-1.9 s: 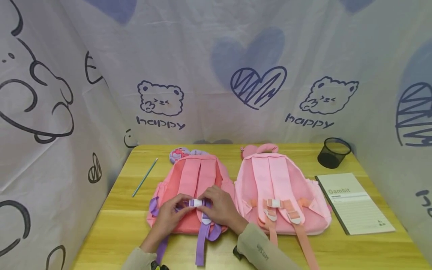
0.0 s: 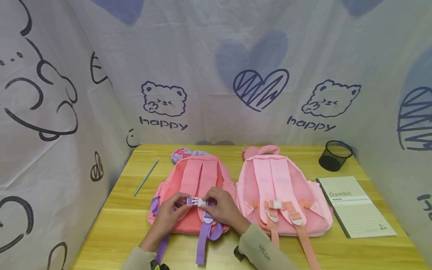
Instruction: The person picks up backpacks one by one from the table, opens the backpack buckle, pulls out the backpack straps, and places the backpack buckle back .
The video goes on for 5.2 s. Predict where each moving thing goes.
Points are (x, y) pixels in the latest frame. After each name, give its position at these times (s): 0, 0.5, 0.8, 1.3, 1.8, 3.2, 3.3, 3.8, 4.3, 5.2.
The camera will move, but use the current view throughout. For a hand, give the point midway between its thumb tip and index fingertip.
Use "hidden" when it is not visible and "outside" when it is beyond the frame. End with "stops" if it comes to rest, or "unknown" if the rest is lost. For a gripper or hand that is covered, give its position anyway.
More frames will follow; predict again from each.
right hand: (201, 201) (202, 201) (202, 201) (201, 203) (200, 201) (195, 197) stops

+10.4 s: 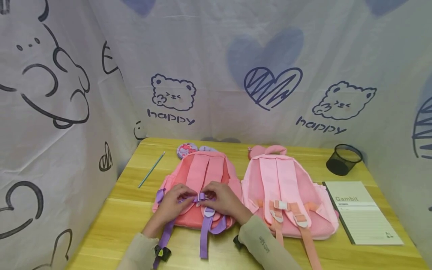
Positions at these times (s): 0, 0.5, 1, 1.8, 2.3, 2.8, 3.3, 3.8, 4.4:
left hand: (195, 193) (195, 194) (194, 194) (197, 192) (194, 192) (195, 192) (195, 192) (201, 186) (204, 184)
right hand: (200, 196) (200, 195) (201, 195) (201, 193) (202, 190) (203, 189) (203, 188) (203, 185) (205, 183)

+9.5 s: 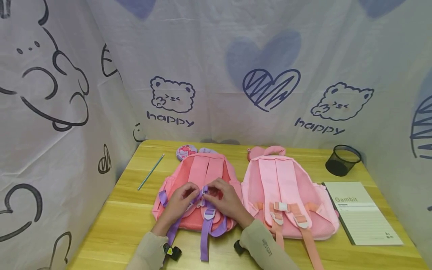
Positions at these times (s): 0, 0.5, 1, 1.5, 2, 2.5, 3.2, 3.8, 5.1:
right hand: (204, 190) (204, 189) (205, 188) (205, 189) (205, 188) (206, 188) (208, 185) (213, 184) (218, 183)

